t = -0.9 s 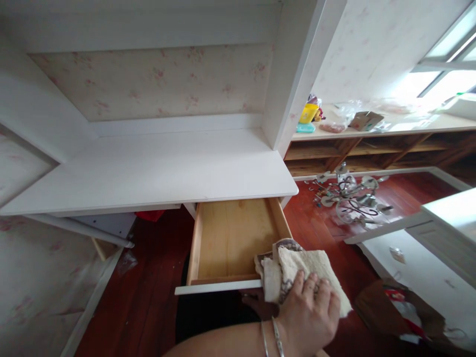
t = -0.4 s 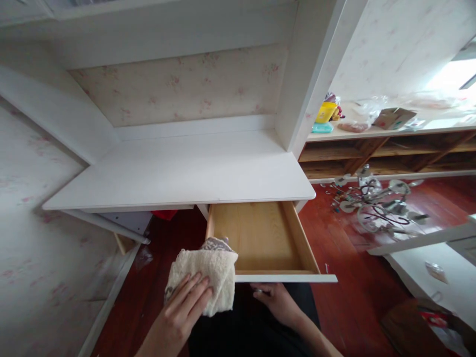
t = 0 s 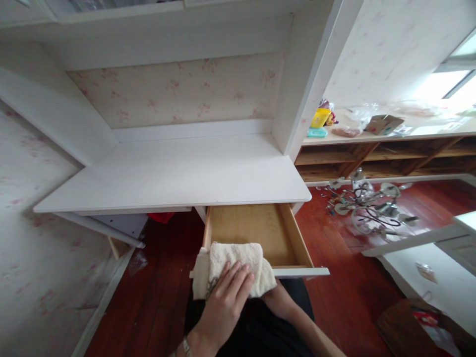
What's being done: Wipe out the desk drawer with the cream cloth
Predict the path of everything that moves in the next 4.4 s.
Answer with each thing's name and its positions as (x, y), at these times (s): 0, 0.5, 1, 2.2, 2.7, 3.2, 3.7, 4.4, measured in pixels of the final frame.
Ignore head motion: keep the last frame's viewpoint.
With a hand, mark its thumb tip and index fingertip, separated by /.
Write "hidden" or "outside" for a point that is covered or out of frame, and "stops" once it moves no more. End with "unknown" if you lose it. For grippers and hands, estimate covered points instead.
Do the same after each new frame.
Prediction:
cream cloth with grey pattern: (233, 270) (335, 296) (223, 270) (215, 238) (222, 215) (268, 208) (282, 219) (231, 224)
white-fronted wooden desk drawer: (257, 239) hidden hidden (245, 202) stops
left hand: (243, 291)/(257, 276) (356, 334)/(375, 316) (204, 267)/(202, 258) (211, 232)/(213, 227) (222, 210)/(218, 207) (266, 203)/(265, 202) (277, 212)/(281, 212) (229, 222)/(228, 218)

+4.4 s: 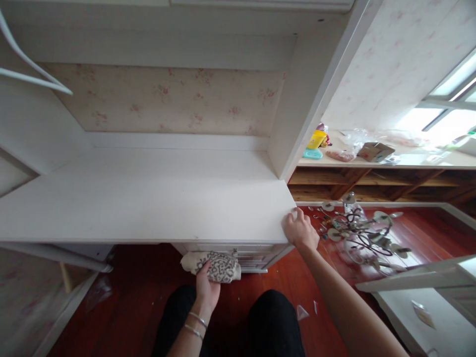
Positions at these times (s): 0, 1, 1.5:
cream cloth with grey pattern: (213, 265) (278, 263) (239, 266)
left hand: (211, 261)/(210, 254) (272, 257)/(274, 253) (236, 264)/(235, 260)

